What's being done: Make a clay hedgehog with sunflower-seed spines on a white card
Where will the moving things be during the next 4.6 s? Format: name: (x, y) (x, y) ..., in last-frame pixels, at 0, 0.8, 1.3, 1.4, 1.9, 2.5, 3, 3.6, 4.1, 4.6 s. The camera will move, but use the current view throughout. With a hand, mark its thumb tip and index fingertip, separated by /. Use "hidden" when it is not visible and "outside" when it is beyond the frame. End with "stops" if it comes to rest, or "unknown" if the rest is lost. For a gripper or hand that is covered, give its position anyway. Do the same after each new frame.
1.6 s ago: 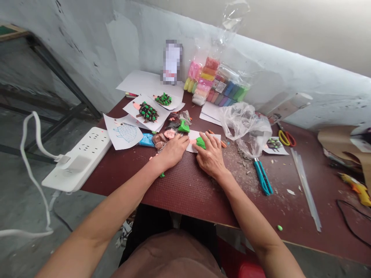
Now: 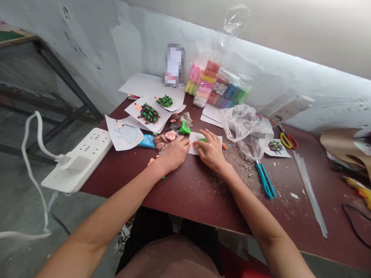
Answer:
right hand: (198, 145)/(193, 145) (201, 145)/(194, 141) (197, 147)/(191, 144) (197, 148)/(191, 145) (197, 146)/(189, 144) (202, 147)/(192, 142) (202, 150)/(193, 145) stops

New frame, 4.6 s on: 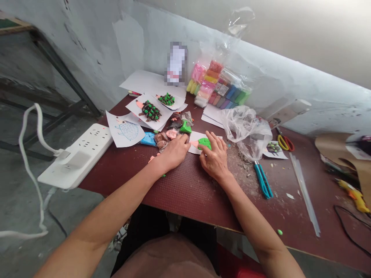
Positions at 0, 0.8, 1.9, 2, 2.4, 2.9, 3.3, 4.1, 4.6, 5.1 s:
right hand: (202, 152)/(197, 146) (196, 154)/(193, 145) (195, 153)/(192, 147) (195, 152)/(193, 145) (193, 152)/(193, 144) (194, 151)/(193, 145) (193, 151)/(194, 144) (200, 154)/(193, 147) (199, 155)/(193, 148) (195, 153)/(193, 145)

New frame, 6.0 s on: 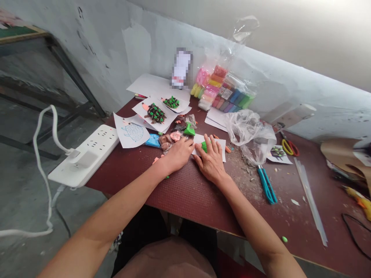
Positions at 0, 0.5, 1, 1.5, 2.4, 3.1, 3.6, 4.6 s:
right hand: (194, 155)/(195, 145) (195, 155)/(195, 147) (196, 154)/(197, 146) (197, 153)/(197, 148) (215, 144)/(213, 137) (219, 149)/(211, 140) (203, 152)/(200, 152) (202, 153)/(200, 151)

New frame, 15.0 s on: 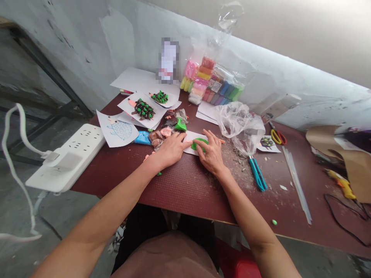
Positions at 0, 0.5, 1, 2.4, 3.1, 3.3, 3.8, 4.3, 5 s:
left hand: (183, 144)/(191, 144) (182, 145)/(191, 143) (183, 145)/(189, 145) (181, 144)/(190, 142) (187, 146)/(192, 139) (186, 145)/(192, 139) (185, 146)/(191, 134) (185, 146)/(190, 132) (183, 147)/(189, 131)
right hand: (197, 145)/(193, 142) (194, 149)/(190, 145) (198, 147)/(194, 142) (201, 148)/(197, 144) (194, 153)/(190, 146) (194, 153)/(190, 147) (194, 152)/(190, 146) (193, 154)/(189, 146) (189, 156)/(188, 148)

